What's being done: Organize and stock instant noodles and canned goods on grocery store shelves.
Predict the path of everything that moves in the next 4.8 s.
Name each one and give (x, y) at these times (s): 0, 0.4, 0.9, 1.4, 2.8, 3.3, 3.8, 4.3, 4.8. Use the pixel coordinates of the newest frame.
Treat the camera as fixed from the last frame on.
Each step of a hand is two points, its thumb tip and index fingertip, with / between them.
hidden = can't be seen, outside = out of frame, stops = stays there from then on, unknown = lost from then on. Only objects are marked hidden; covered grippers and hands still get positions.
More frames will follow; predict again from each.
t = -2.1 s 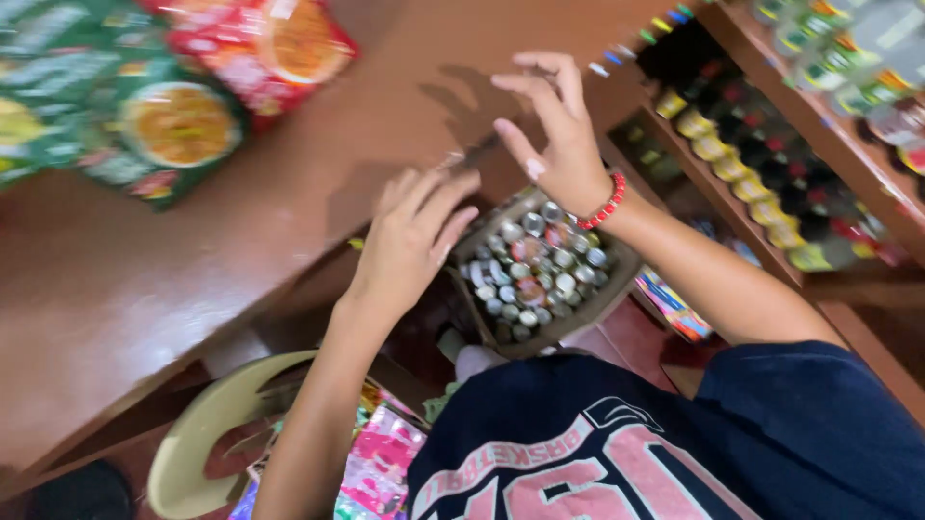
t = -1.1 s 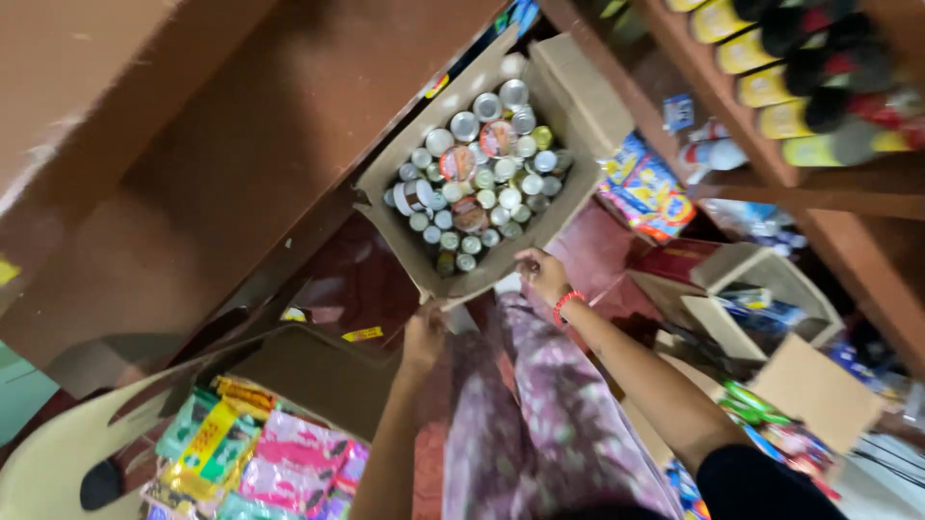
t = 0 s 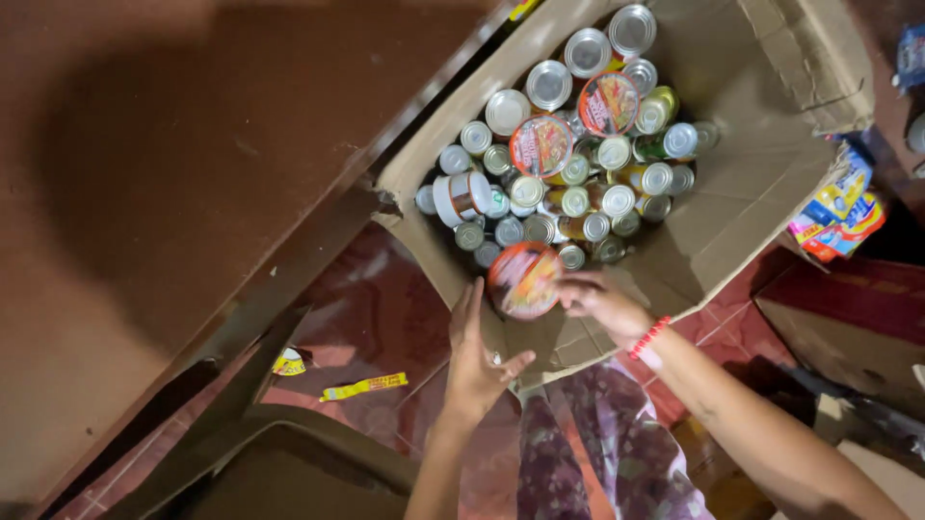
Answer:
cup noodles with orange lid: (525, 280) (466, 297) (465, 316) (455, 305) hidden hidden hidden hidden hidden
cup noodles with orange lid: (462, 196) (488, 196) (482, 210) (486, 202) hidden hidden hidden hidden hidden
left hand: (534, 353)/(477, 279) (502, 319)/(439, 290) (507, 334)/(443, 312) (498, 319)/(432, 302) outside unknown
right hand: (562, 289)/(548, 289) (490, 243)/(462, 214) (513, 236)/(509, 215) (504, 229)/(507, 215) outside unknown

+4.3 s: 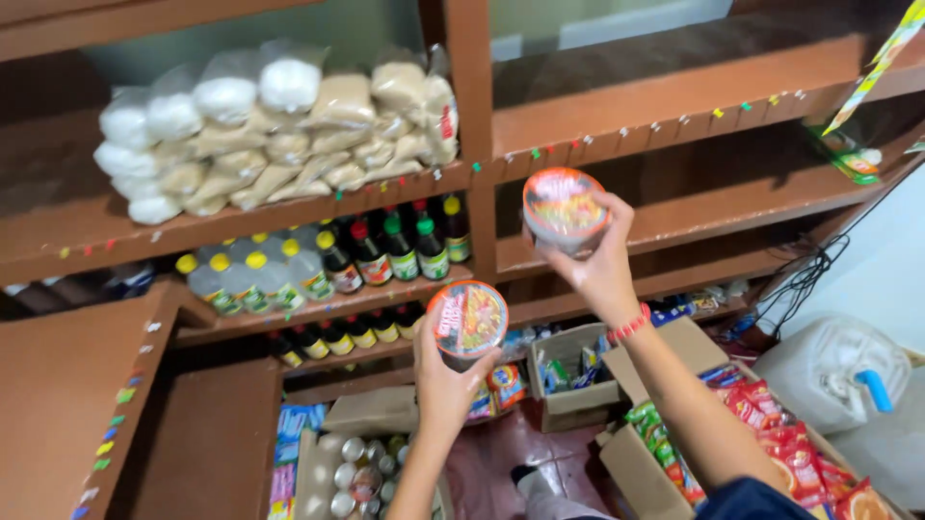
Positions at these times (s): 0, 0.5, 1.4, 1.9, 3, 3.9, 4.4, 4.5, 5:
cup noodles with orange lid: (467, 321) (526, 172) (560, 74) (555, 71) (541, 88) (551, 81) hidden hidden hidden
cup noodles with orange lid: (564, 211) (550, 78) (539, 26) (539, 26) (539, 26) (539, 26) hidden hidden hidden
left hand: (497, 353)/(442, 303) (553, 206)/(501, 169) (568, 118)/(546, 79) (557, 108)/(549, 86) (555, 146)/(569, 99) (557, 165)/(572, 120) (364, 434)/(357, 416) (332, 503)/(327, 492) outside
right hand: (541, 261)/(595, 203) (537, 118)/(562, 67) (582, 109)/(587, 69) (571, 104)/(589, 69) (565, 54)/(545, 72) (598, 88)/(593, 68) (378, 377)/(370, 376) (361, 433)/(353, 433) (388, 507)/(378, 508)

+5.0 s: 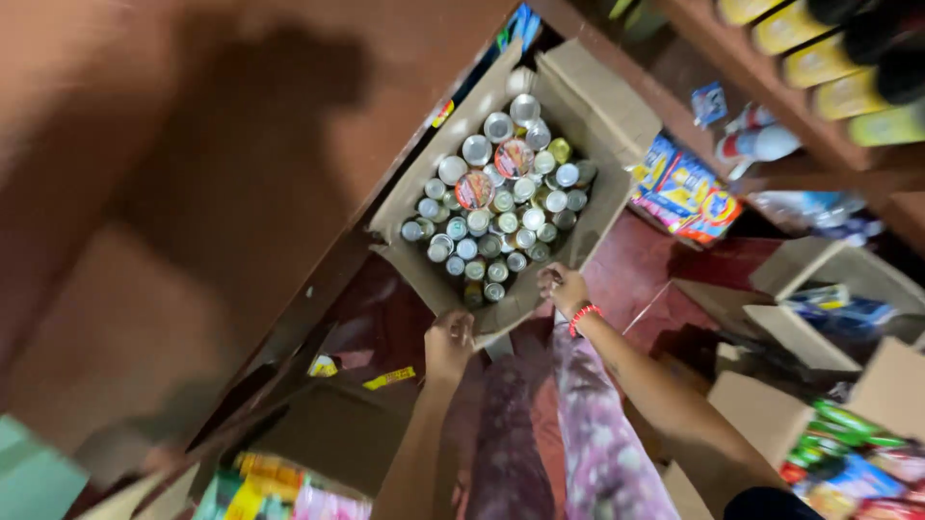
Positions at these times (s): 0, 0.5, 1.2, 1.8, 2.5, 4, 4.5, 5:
cup noodles with orange lid: (474, 189) (492, 206) (476, 241) (469, 247) (547, 281) hidden hidden hidden
cup noodles with orange lid: (513, 159) (513, 159) (513, 159) (523, 171) (720, 296) hidden hidden hidden
left hand: (469, 317)/(468, 317) (466, 285)/(465, 271) (489, 250)/(455, 217) (487, 255)/(441, 221) (595, 342)/(510, 241) unknown
right hand: (548, 281)/(540, 271) (505, 212)/(513, 216) (515, 230)/(510, 224) (509, 191)/(526, 141) (705, 353)/(769, 259) unknown

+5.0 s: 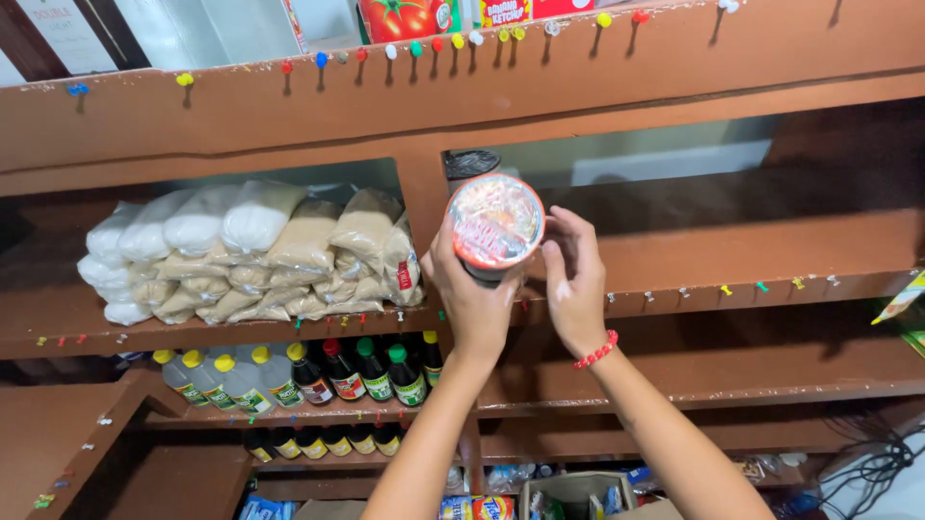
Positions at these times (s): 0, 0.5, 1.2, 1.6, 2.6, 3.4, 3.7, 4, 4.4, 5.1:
left hand: (522, 261)/(448, 217) (501, 271)/(473, 238) (378, 446)/(366, 422) outside outside outside outside outside outside outside
right hand: (549, 242)/(551, 214) (524, 279)/(525, 245) (424, 437)/(414, 430) outside outside outside outside outside outside outside

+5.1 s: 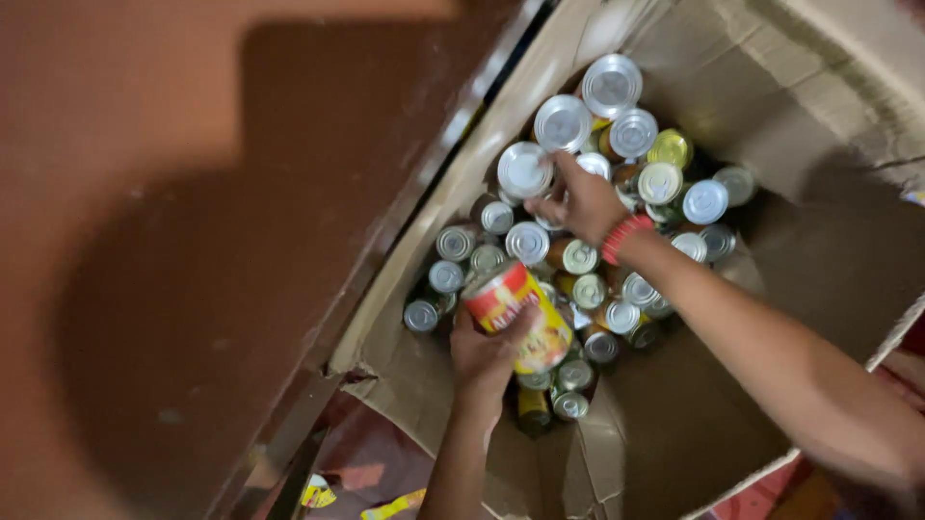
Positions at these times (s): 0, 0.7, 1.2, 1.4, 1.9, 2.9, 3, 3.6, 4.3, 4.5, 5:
red and yellow Alaska milk can: (526, 172) (589, 237) hidden hidden hidden hidden hidden hidden hidden hidden hidden
left hand: (534, 309)/(510, 285) (475, 349)/(468, 323) unknown
right hand: (523, 207)/(537, 181) (553, 281)/(600, 190) unknown

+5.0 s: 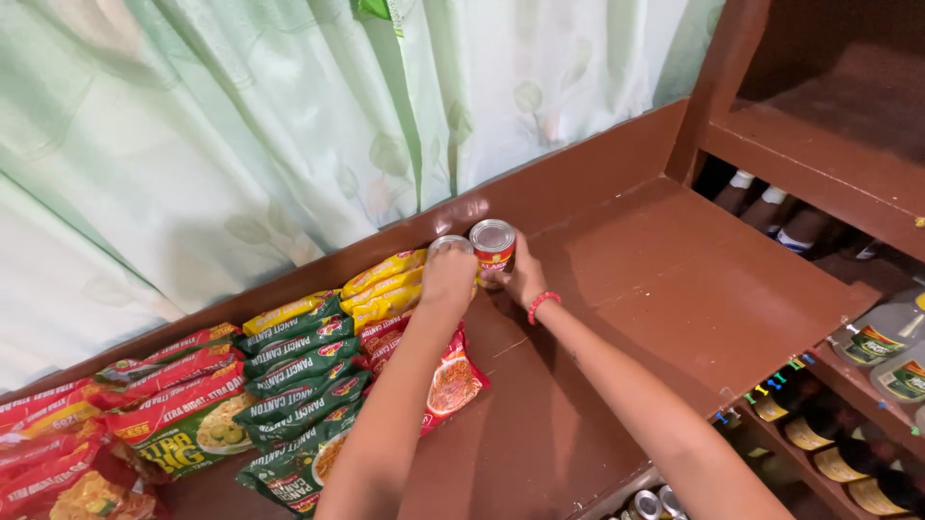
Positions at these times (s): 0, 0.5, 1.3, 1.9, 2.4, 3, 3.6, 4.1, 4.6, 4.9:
red and yellow Alaska milk can: (451, 254) (434, 261) hidden hidden hidden hidden hidden hidden hidden hidden
red and yellow Alaska milk can: outside outside outside outside (712, 489) (712, 496) outside outside outside outside
red and yellow Alaska milk can: outside outside outside outside outside outside (729, 488) (732, 490) (734, 506) outside
left hand: (463, 274)/(463, 269) (455, 281)/(456, 272) outside outside outside outside outside outside outside outside
right hand: (480, 274)/(504, 229) (478, 290)/(515, 240) outside outside outside/(707, 478) outside (731, 500)/(731, 473) (737, 500)/(740, 469) outside outside

